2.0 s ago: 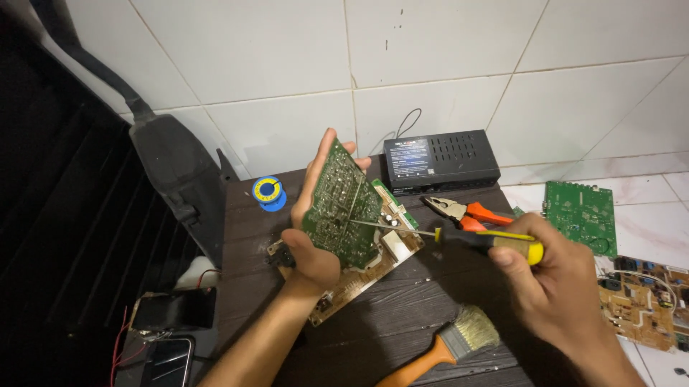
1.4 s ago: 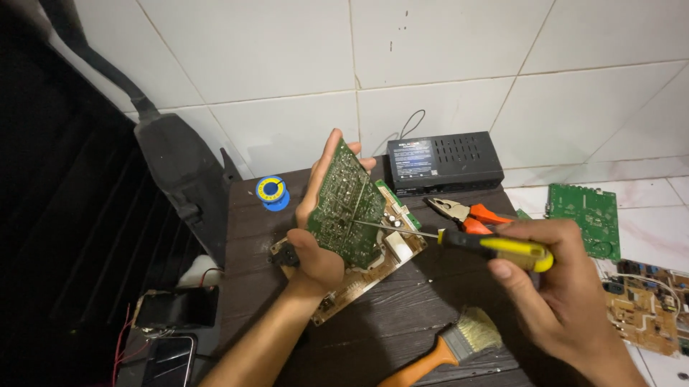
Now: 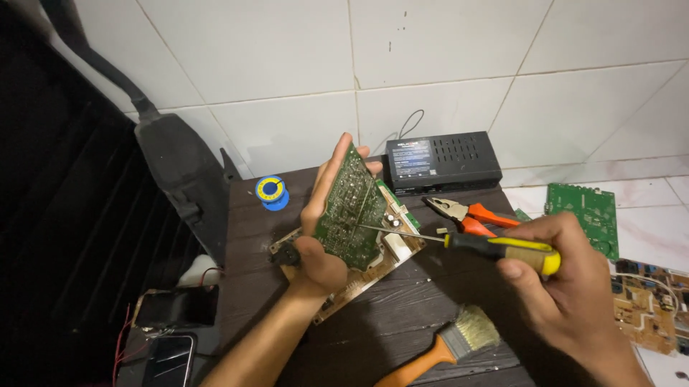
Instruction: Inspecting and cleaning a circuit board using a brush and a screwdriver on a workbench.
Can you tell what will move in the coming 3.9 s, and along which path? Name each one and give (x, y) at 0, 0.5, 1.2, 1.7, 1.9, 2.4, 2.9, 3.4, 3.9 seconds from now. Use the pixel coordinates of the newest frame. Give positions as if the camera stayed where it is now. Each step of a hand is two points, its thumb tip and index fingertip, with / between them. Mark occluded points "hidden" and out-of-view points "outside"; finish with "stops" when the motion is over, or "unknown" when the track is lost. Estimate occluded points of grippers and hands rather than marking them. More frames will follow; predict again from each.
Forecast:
right hand: (505, 263)/(520, 236) (499, 269)/(515, 240) (508, 266)/(517, 231) (504, 267)/(521, 247) (497, 268)/(519, 242) (527, 247)/(522, 273) (510, 264)/(513, 235) (522, 262)/(520, 273) (495, 271)/(522, 251)

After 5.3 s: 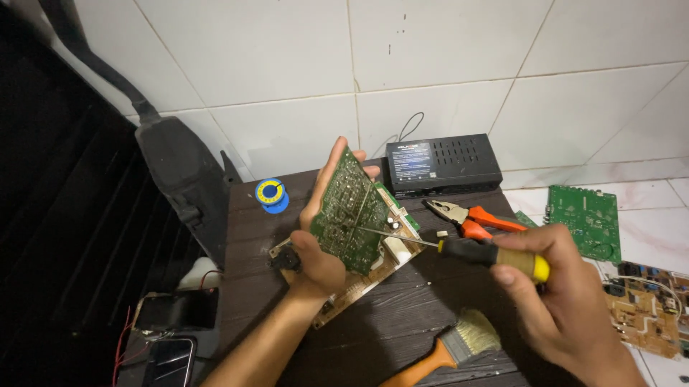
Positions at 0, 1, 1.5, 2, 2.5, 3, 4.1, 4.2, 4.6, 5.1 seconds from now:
yellow and black screwdriver: (455, 248) (491, 253) (485, 248) (488, 243) (479, 242) (454, 220) (451, 230) (449, 229) (457, 223) (459, 225)
left hand: (291, 238)/(343, 144) (249, 193)/(331, 137) (252, 190)/(345, 140) (256, 191)/(346, 139) (268, 198)/(348, 139) (280, 227)/(331, 137) (295, 222)/(336, 139) (284, 216)/(327, 135) (297, 225)/(335, 136) (341, 231)/(346, 146)
right hand: (503, 272)/(506, 249) (555, 241)/(557, 251) (553, 245)/(550, 248) (552, 233)/(549, 243) (534, 244)/(541, 242) (494, 233)/(498, 218) (487, 249)/(497, 227) (486, 253)/(490, 229) (497, 236)/(513, 211) (505, 238)/(524, 213)

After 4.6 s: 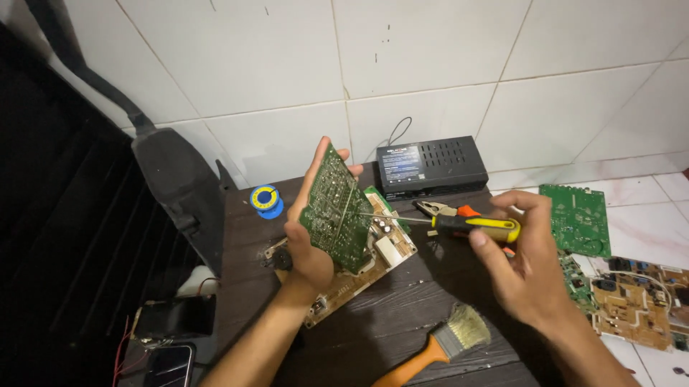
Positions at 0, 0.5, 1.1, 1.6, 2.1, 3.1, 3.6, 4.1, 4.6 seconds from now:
green and tan circuit board: (336, 210) (340, 212) (351, 222) (355, 225) (353, 223) (344, 223) (348, 222) (348, 223) (341, 216)
yellow and black screwdriver: (442, 223) (445, 224) (454, 231) (453, 233) (455, 226) (448, 229) (450, 226) (448, 228) (474, 226)
left hand: (287, 227)/(324, 142) (330, 232)/(335, 152) (366, 242)/(362, 169) (367, 247)/(360, 165) (366, 246)/(361, 165) (358, 240)/(352, 164) (358, 238)/(351, 162) (359, 243)/(350, 164) (334, 226)/(341, 163)
right hand: (480, 233)/(495, 209) (488, 235)/(505, 211) (497, 225)/(499, 216) (497, 225)/(499, 220) (502, 220)/(499, 206) (497, 221)/(493, 224) (495, 218)/(494, 213) (486, 224)/(494, 216) (518, 212)/(517, 213)

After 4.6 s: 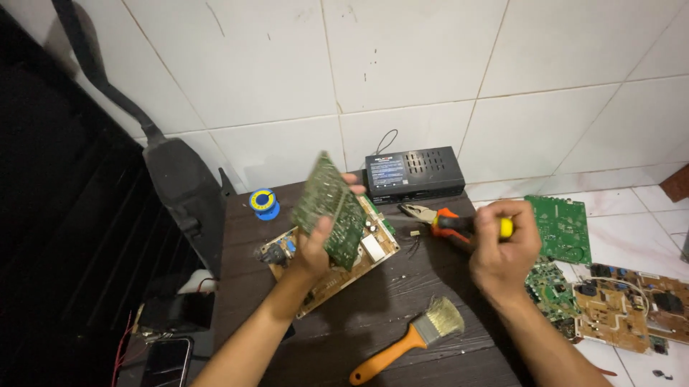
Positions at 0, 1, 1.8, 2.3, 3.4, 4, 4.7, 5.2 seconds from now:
green and tan circuit board: (329, 211) (353, 221) (365, 221) (345, 189) (357, 199) (347, 204) (352, 210) (351, 208)
yellow and black screwdriver: (448, 223) (401, 228) (419, 218) (407, 229) (403, 239) (407, 232) stops
left hand: (323, 218)/(331, 166) (339, 204)/(314, 166) (347, 193)/(343, 214) (319, 193)/(324, 187) (325, 190)/(315, 197) (336, 209)/(325, 199) (348, 196)/(337, 185) (343, 201)/(332, 192)
right hand: (484, 209)/(485, 210) (377, 285)/(387, 252) (416, 240)/(410, 221) (409, 252)/(412, 216) (407, 254)/(401, 227) (407, 248)/(413, 219) (413, 246)/(412, 227) (410, 246)/(409, 230)

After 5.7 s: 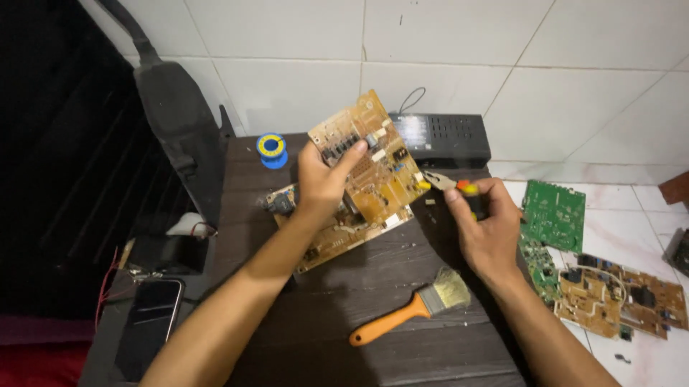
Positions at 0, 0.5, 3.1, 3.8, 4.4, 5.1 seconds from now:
green and tan circuit board: (368, 159) (384, 184) (412, 178) (434, 179) (414, 173) (410, 190)
yellow and black screwdriver: (467, 189) (438, 181) (468, 172) (497, 176) (483, 166) (503, 211)
left hand: (362, 146)/(348, 139) (394, 170)/(363, 117) unknown
right hand: (452, 190)/(463, 187) (418, 182)/(410, 184) (441, 173)/(441, 183) (465, 182)/(473, 195) (454, 168)/(448, 158) (520, 236)/(530, 221)

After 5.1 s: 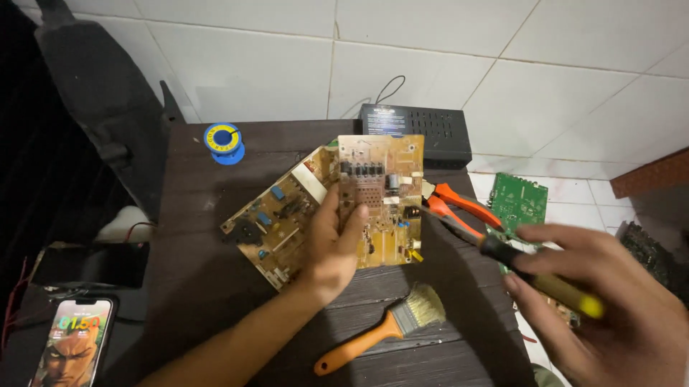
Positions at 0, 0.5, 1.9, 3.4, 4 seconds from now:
green and tan circuit board: (380, 200) (382, 205) (378, 213) (386, 216) (375, 217)
yellow and black screwdriver: (490, 245) (479, 294) (456, 293) (448, 277) (473, 291)
left hand: (365, 211)/(366, 208) (361, 213)/(367, 211) (370, 217)/(375, 207) (382, 233)/(368, 222) (378, 231)/(374, 204)
right hand: (508, 276)/(521, 262) (489, 310)/(502, 307) (477, 321)/(492, 306) (444, 315)/(437, 286) (459, 328)/(464, 309)

